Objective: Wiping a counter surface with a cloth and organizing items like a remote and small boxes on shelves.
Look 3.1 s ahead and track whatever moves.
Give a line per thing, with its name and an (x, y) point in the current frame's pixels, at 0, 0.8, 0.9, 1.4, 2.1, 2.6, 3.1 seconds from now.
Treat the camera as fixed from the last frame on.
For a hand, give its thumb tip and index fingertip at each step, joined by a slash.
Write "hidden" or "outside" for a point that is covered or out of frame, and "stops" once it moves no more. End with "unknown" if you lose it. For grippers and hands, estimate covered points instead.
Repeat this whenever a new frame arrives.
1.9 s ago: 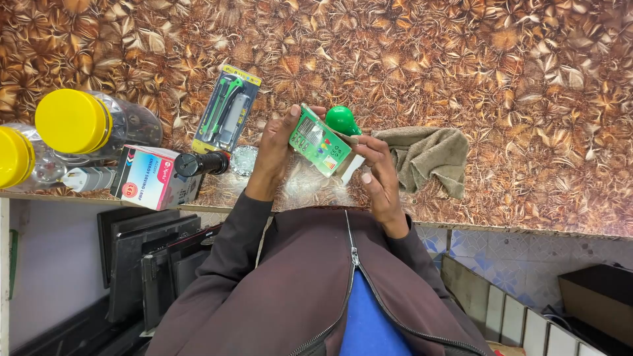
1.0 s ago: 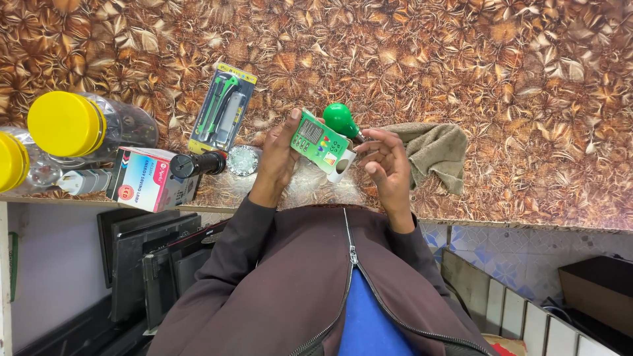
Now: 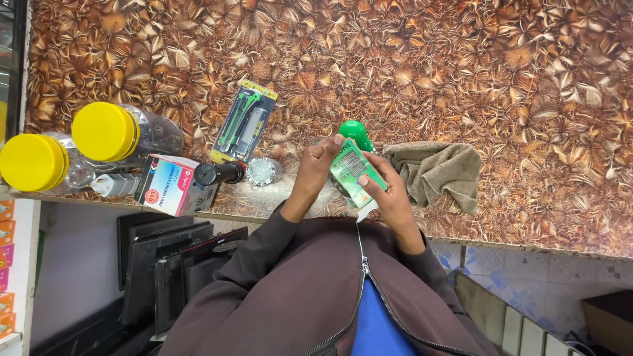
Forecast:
green light bulb box: (356, 174) (366, 146) (362, 144) (324, 150) (332, 172) stops
green light bulb: (353, 133) (353, 133) (353, 133) (353, 133) (373, 119) (362, 160) (351, 165)
left hand: (345, 135)/(351, 160) (327, 142)/(355, 140) (327, 140)/(353, 143) (299, 133)/(330, 129) (306, 135)/(339, 140) (312, 134)/(338, 142) (319, 137)/(344, 146)
right hand: (361, 177)/(361, 149) (363, 167)/(404, 139) (355, 167)/(400, 138) (366, 205)/(369, 142) (357, 133)/(386, 104) (348, 185)/(375, 145) (339, 192)/(362, 151)

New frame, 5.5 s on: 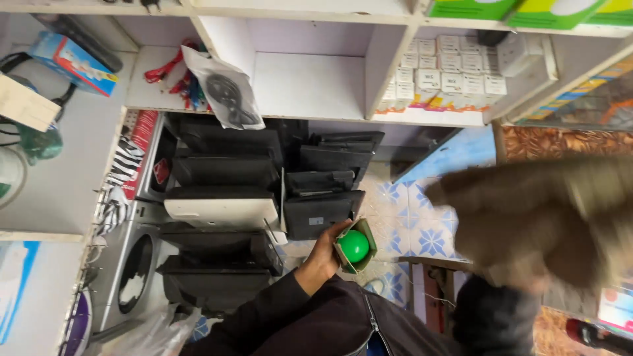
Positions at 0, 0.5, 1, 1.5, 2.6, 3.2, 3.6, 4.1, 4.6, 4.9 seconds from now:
green light bulb box: (354, 249) (309, 226) (286, 223) (273, 220) (282, 211) (293, 210) (299, 210) (339, 172) (344, 185) (306, 190)
green light bulb: (354, 245) (308, 225) (284, 221) (272, 218) (281, 209) (292, 209) (299, 208) (338, 171) (343, 184) (304, 189)
olive-brown cloth: hidden hidden (322, 71) (287, 78) (274, 88) (312, 74) (336, 82) (358, 81) (318, 79) (319, 78)
left hand: (351, 222)/(357, 229) (298, 205)/(307, 208) (275, 203)/(281, 205) (258, 204)/(264, 201) (273, 199)/(272, 192) (282, 194)/(293, 190) (290, 191)/(296, 192) (327, 153)/(334, 154) (330, 167)/(334, 170) (291, 170)/(298, 171)

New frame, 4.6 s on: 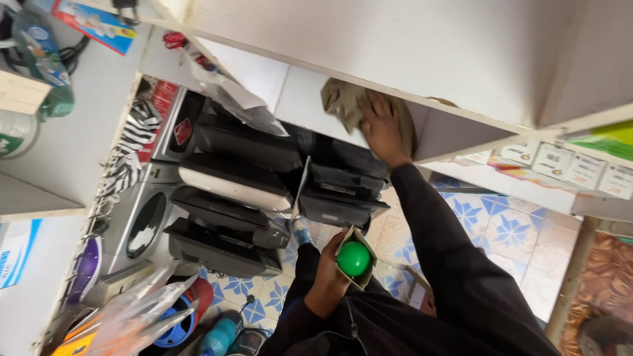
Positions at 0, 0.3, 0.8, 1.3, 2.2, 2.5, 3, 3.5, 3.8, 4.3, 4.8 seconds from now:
green light bulb box: (354, 260) (307, 250) (254, 232) (242, 228) (242, 247) (247, 250) (229, 248) (232, 232) (248, 227) (250, 219) (239, 231)
green light bulb: (353, 258) (306, 248) (253, 230) (242, 226) (241, 246) (246, 249) (228, 247) (232, 232) (248, 227) (250, 219) (239, 230)
olive-brown cloth: (364, 109) (370, 113) (309, 106) (340, 84) (335, 148) (352, 156) (325, 104) (314, 96) (366, 112) (371, 115) (297, 95)
left hand: (345, 230)/(348, 234) (298, 220)/(307, 219) (247, 205)/(254, 204) (238, 206)/(246, 210) (232, 224)/(243, 223) (237, 224)/(248, 223) (219, 229)/(231, 224) (225, 207)/(243, 203) (245, 202)/(261, 205) (248, 197)/(270, 199) (231, 218)/(262, 210)
right hand: (367, 119)/(360, 97) (338, 88)/(368, 72) (280, 105)/(275, 94) (305, 70)/(303, 49) (324, 150)/(321, 148) (371, 137)/(367, 126) (324, 91)/(358, 74) (300, 85)/(308, 59) (369, 97)/(386, 77) (382, 93)/(398, 83) (275, 88)/(286, 63)

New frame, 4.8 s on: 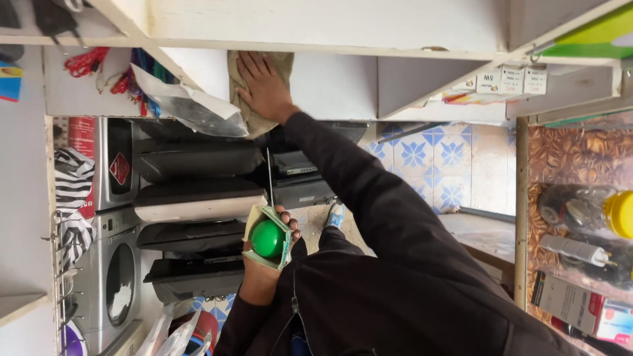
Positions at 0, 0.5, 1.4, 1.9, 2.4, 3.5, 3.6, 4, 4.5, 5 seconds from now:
green light bulb box: (267, 239) (281, 252) (325, 267) (375, 249) (406, 259) (382, 269) (384, 271) (390, 275) (387, 272) (392, 273)
green light bulb: (267, 238) (281, 252) (323, 266) (375, 249) (406, 257) (410, 265) (404, 268) hidden hidden hidden
olive-brown cloth: (259, 89) (329, 88) (366, 220) outside hidden hidden hidden hidden hidden hidden
left hand: (255, 230)/(280, 211) (267, 251)/(295, 224) (319, 245)/(350, 247) (378, 228)/(397, 242) (408, 230)/(422, 248) (360, 242)/(369, 230) (362, 244)/(368, 227) (361, 258)/(370, 231) (338, 252)/(366, 230) (357, 268)/(368, 228)
right hand: (235, 89)/(237, 59) (328, 65)/(341, 44) (376, 222)/(377, 218) outside unknown

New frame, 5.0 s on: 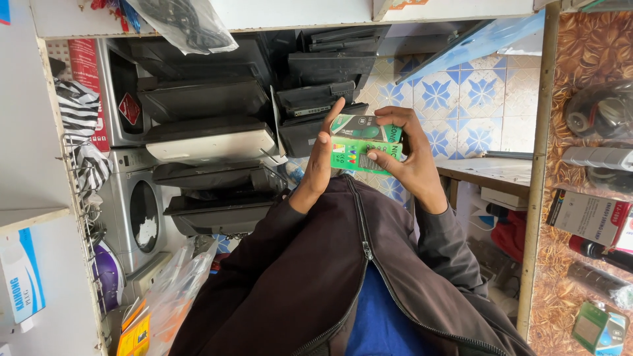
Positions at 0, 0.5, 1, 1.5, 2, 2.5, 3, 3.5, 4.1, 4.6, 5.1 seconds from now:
green light bulb box: (366, 144) (360, 128) (339, 112) (321, 113) (308, 115) (296, 115) (269, 25) outside outside outside outside
green light bulb: hidden (387, 136) (365, 123) (343, 110) (325, 111) (312, 112) (286, 13) outside outside outside hidden
left hand: (324, 136)/(342, 101) (335, 135)/(330, 112) (341, 146)/(306, 91) (316, 132)/(305, 97) (306, 133)/(295, 97) (302, 132)/(288, 98) (253, 112)/(245, 93) (226, 135)/(231, 127) stops
right hand: (367, 153)/(380, 120) (354, 136)/(375, 109) (338, 105)/(347, 86) (321, 135)/(331, 89) (305, 141)/(309, 89) (299, 133)/(288, 92) (271, 41)/outside outside outside outside outside

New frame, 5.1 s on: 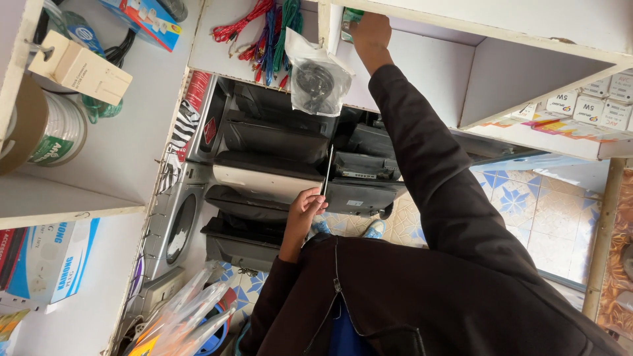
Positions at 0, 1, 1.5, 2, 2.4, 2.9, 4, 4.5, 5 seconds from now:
green light bulb box: (350, 26) (358, 36) stops
green light bulb box: outside outside outside outside outside outside (413, 210) hidden hidden
left hand: (321, 197)/(320, 189) (384, 206)/(383, 195) (375, 249)/(377, 236) (369, 244)/(363, 236) (366, 237)/(360, 233) (372, 240)/(364, 235) (398, 205)/(404, 199) (317, 238)/(317, 235) (311, 231)/(312, 229)
right hand: (352, 24)/(363, 24) (449, 228)/(447, 225) outside outside outside outside (418, 221)/(436, 185) unknown

